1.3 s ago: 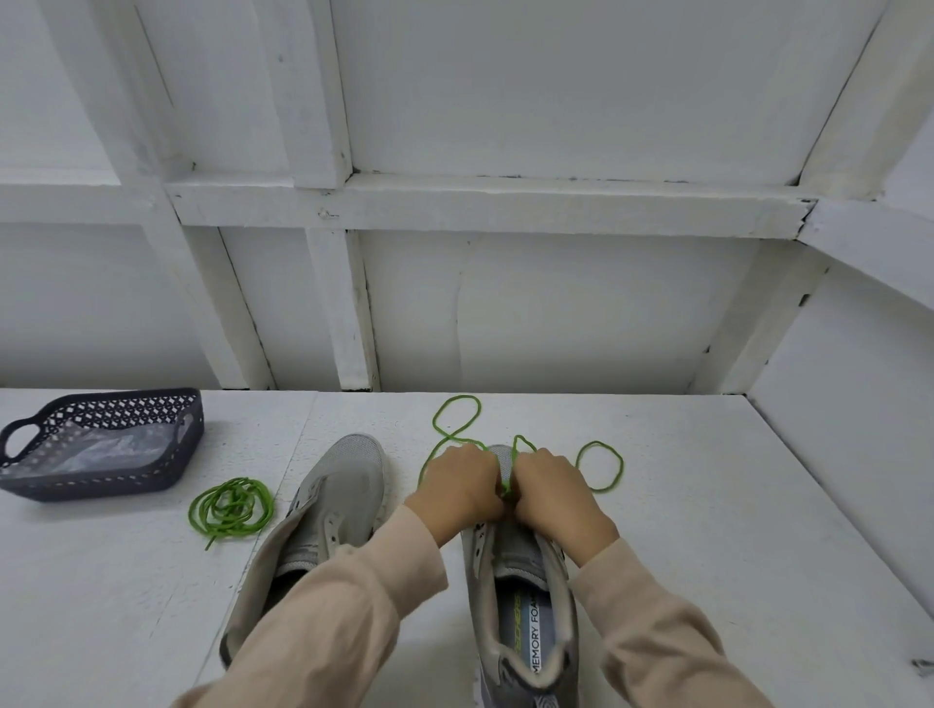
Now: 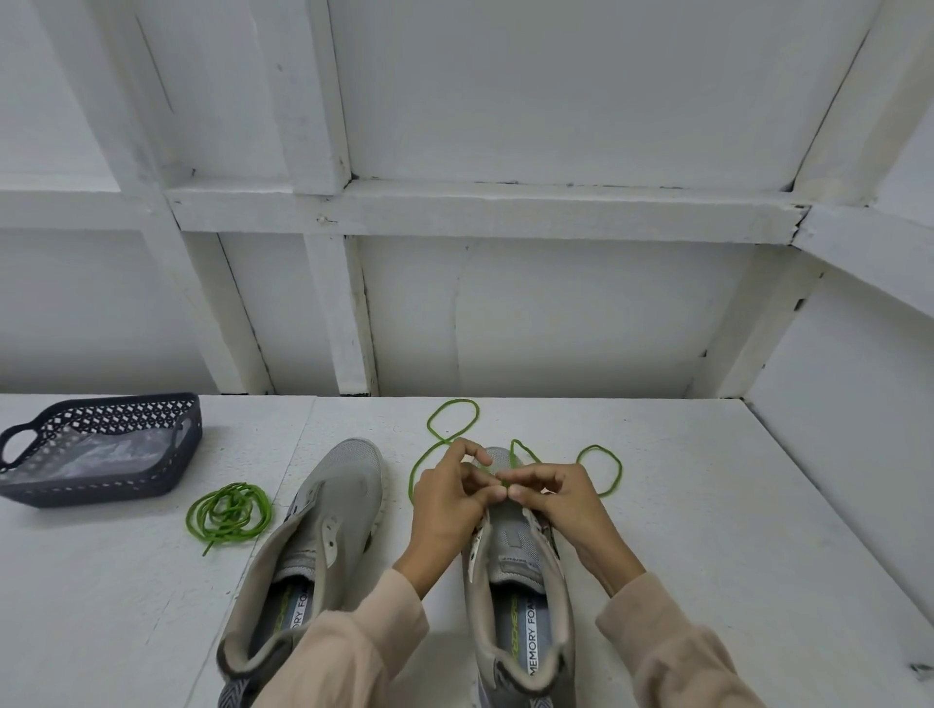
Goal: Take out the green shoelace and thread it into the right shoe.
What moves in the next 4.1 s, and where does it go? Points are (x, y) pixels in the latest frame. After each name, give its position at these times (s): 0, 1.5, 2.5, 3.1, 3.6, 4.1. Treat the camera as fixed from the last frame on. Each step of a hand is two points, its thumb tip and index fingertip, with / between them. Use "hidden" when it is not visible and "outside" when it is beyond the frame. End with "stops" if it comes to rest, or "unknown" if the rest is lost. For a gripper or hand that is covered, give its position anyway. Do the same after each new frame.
green shoelace: (511, 458) (507, 440) (512, 459) (503, 438) (501, 463) (515, 368)
left hand: (504, 494)/(487, 468) (542, 504)/(533, 479) (536, 482)/(536, 489) (535, 472)/(523, 499) (526, 477)/(519, 497) (534, 487)/(531, 487)
right hand: (507, 491)/(498, 475) (509, 308)/(511, 302) (500, 415)/(505, 421) (503, 395)/(530, 406) (493, 456)/(502, 459) (519, 274)/(517, 274)

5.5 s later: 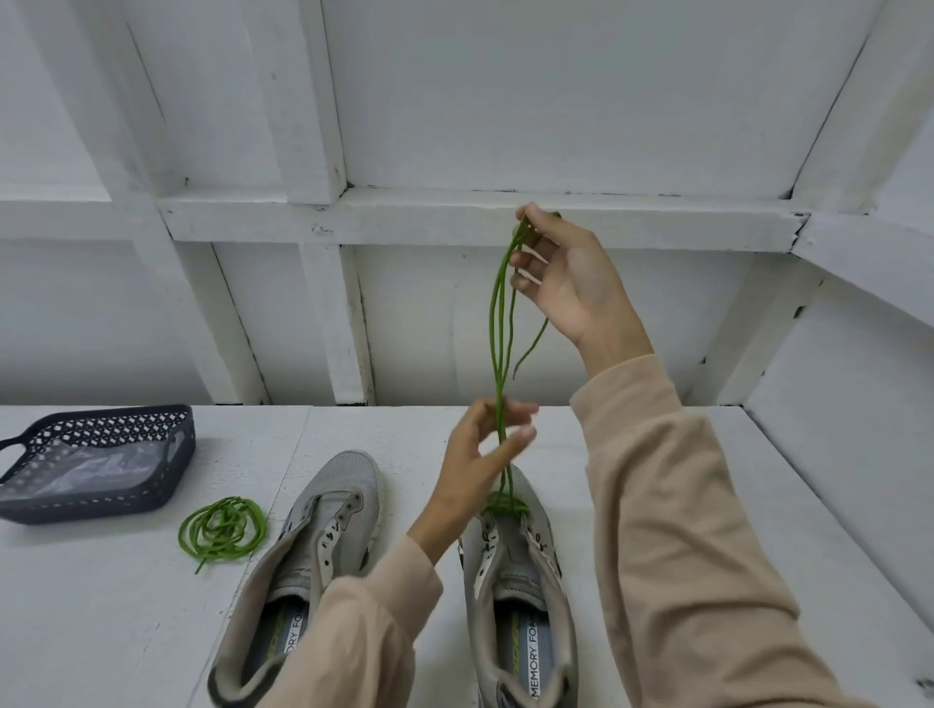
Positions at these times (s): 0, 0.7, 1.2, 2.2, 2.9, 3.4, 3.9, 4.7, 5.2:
green shoelace: (504, 358) (485, 403) (480, 409) (490, 401) (502, 398) (482, 401) (484, 402) (484, 429) (493, 432)
left hand: (529, 430)/(520, 415) (499, 351)/(521, 359) (434, 386)/(449, 376) (485, 369)/(494, 321) (510, 407)/(493, 279) (485, 391)/(467, 286) (485, 377)/(453, 299) (492, 384)/(464, 328) (484, 401)/(488, 334)
right hand: (523, 214)/(515, 222) (492, 337)/(498, 328) (541, 372)/(545, 368) (600, 346)/(586, 341) (557, 352)/(555, 343) (601, 336)/(601, 314) (616, 353)/(584, 347) (538, 432)/(540, 436) (491, 428)/(493, 438)

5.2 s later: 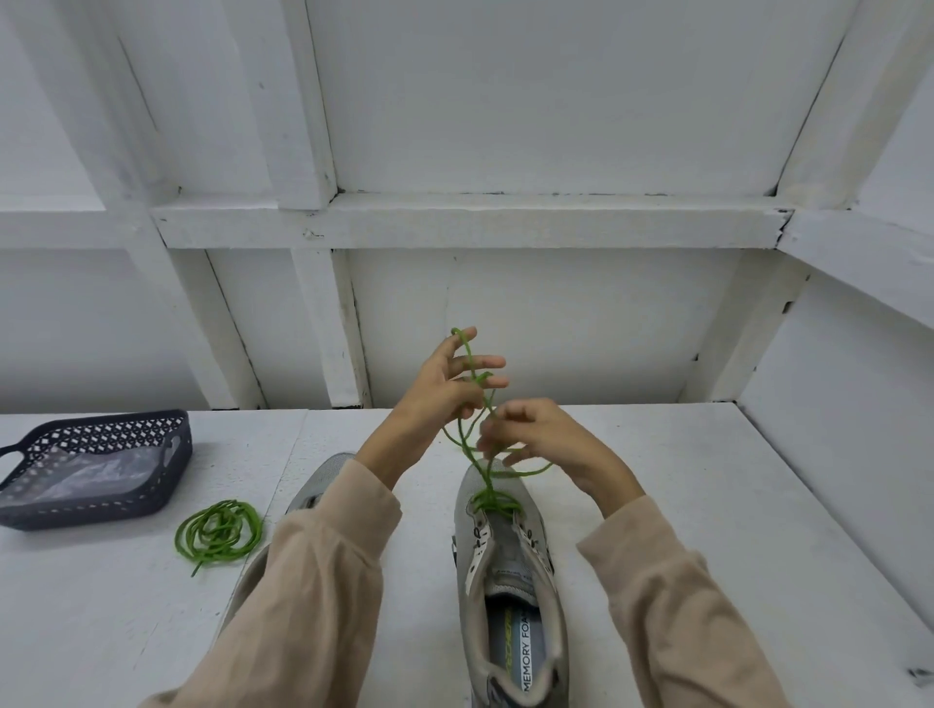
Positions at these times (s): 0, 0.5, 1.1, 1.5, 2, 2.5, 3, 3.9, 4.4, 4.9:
green shoelace: (483, 431) (499, 428) (504, 387) (500, 371) (477, 389) (469, 409) (485, 459) (487, 458) (479, 434) (486, 418)
left hand: (474, 400)/(477, 334) (397, 331)/(417, 341) (463, 286)/(471, 272) (507, 268)/(517, 282) (450, 271)/(467, 275) (470, 319)/(483, 318) (459, 394)/(477, 399) (453, 400)/(475, 408) (447, 336)/(473, 330) (453, 309)/(473, 281)
right hand: (481, 426)/(483, 436) (604, 306)/(582, 302) (517, 247)/(500, 253) (492, 246)/(478, 278) (577, 466)/(571, 475) (567, 489)/(561, 487) (529, 516)/(534, 507) (522, 510)/(537, 512) (484, 367)/(475, 335) (457, 328)/(459, 317)

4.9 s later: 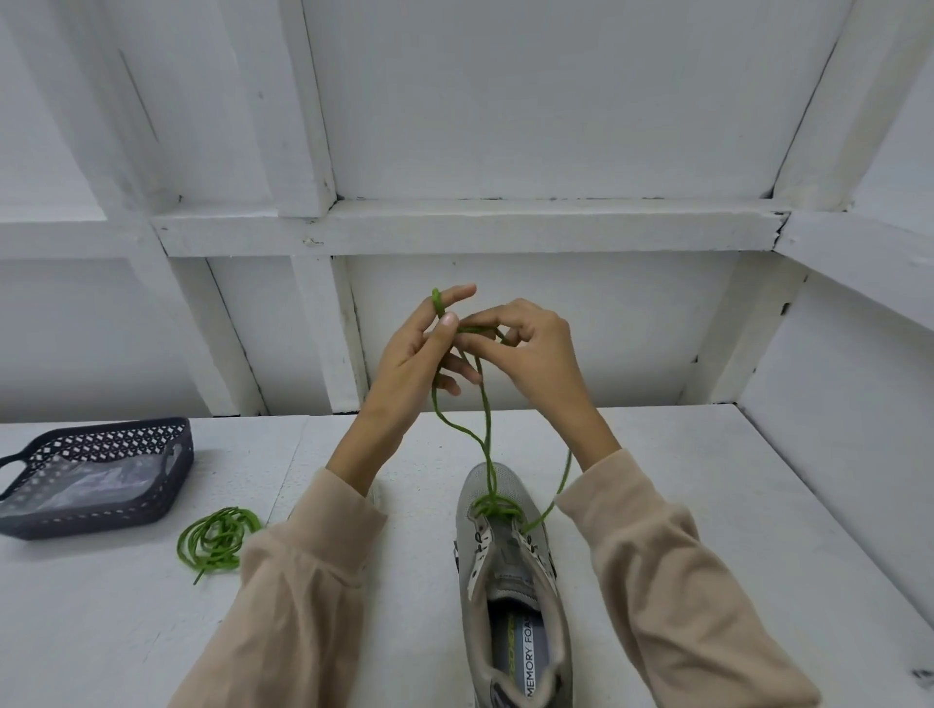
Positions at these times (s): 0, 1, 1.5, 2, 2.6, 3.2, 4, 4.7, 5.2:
green shoelace: (486, 423) (500, 435) (494, 499) (491, 490) (499, 473) (509, 493) (480, 474) (483, 489) (485, 465)
left hand: (452, 315)/(472, 287) (275, 351)/(294, 330) (459, 488)/(465, 493) (465, 516)/(471, 514) (475, 510)/(485, 507) (503, 514)/(507, 499) (490, 499)/(499, 517) (528, 523)/(520, 524) (526, 529)/(508, 509)
right hand: (457, 333)/(458, 322) (530, 418)/(534, 426) (485, 475)/(482, 446) (489, 532)/(487, 526) (498, 535)/(489, 529) (508, 446)/(515, 451) (496, 516)/(496, 516) (491, 486)/(495, 483) (470, 382)/(471, 379)

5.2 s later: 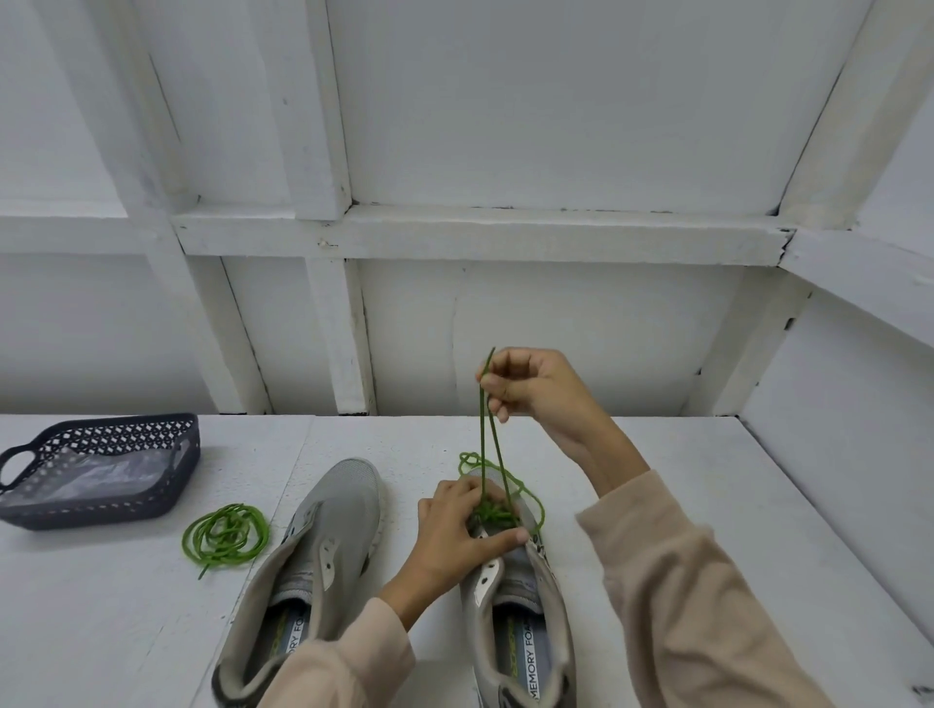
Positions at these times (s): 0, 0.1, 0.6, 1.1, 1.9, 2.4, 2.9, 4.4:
green shoelace: (493, 467) (495, 445) (495, 444) (512, 476) (487, 428) (496, 478) (494, 459) (486, 455)
left hand: (531, 533)/(512, 512) (529, 535)/(514, 515) (530, 492)/(539, 505) (518, 489)/(533, 500) (536, 530)/(536, 503) (536, 529)/(517, 470) (535, 530)/(521, 479) (483, 418)/(486, 417)
right hand: (481, 385)/(481, 382) (491, 339)/(489, 334) (487, 321)/(492, 293) (486, 473)/(495, 482) (501, 389)/(533, 409) (478, 485)/(492, 496) (475, 408)/(481, 422) (579, 409)/(596, 378)

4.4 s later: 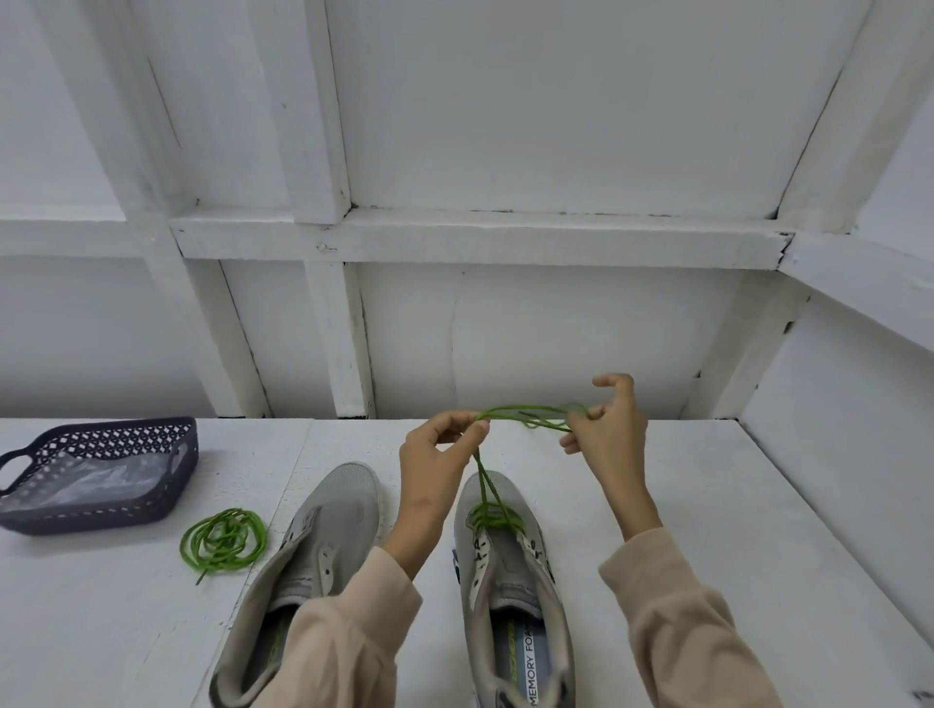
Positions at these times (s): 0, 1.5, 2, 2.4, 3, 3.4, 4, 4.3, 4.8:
green shoelace: (486, 460) (502, 493) (515, 485) (522, 480) (507, 482) (507, 483) (514, 514) (518, 498) (500, 487)
left hand: (483, 422)/(486, 421) (495, 471)/(496, 467) (507, 488)/(515, 486) (500, 488)/(517, 488) (491, 492)/(508, 492) (487, 490)/(505, 485) (493, 507)/(515, 519) (496, 493)/(510, 486) (485, 416)/(492, 403)
right hand: (579, 413)/(595, 382) (532, 538)/(532, 537) (533, 542)/(531, 543) (524, 546)/(516, 540) (527, 535)/(515, 531) (524, 519)/(512, 515) (490, 489)/(491, 486) (518, 425)/(515, 423) (483, 450)/(473, 446)

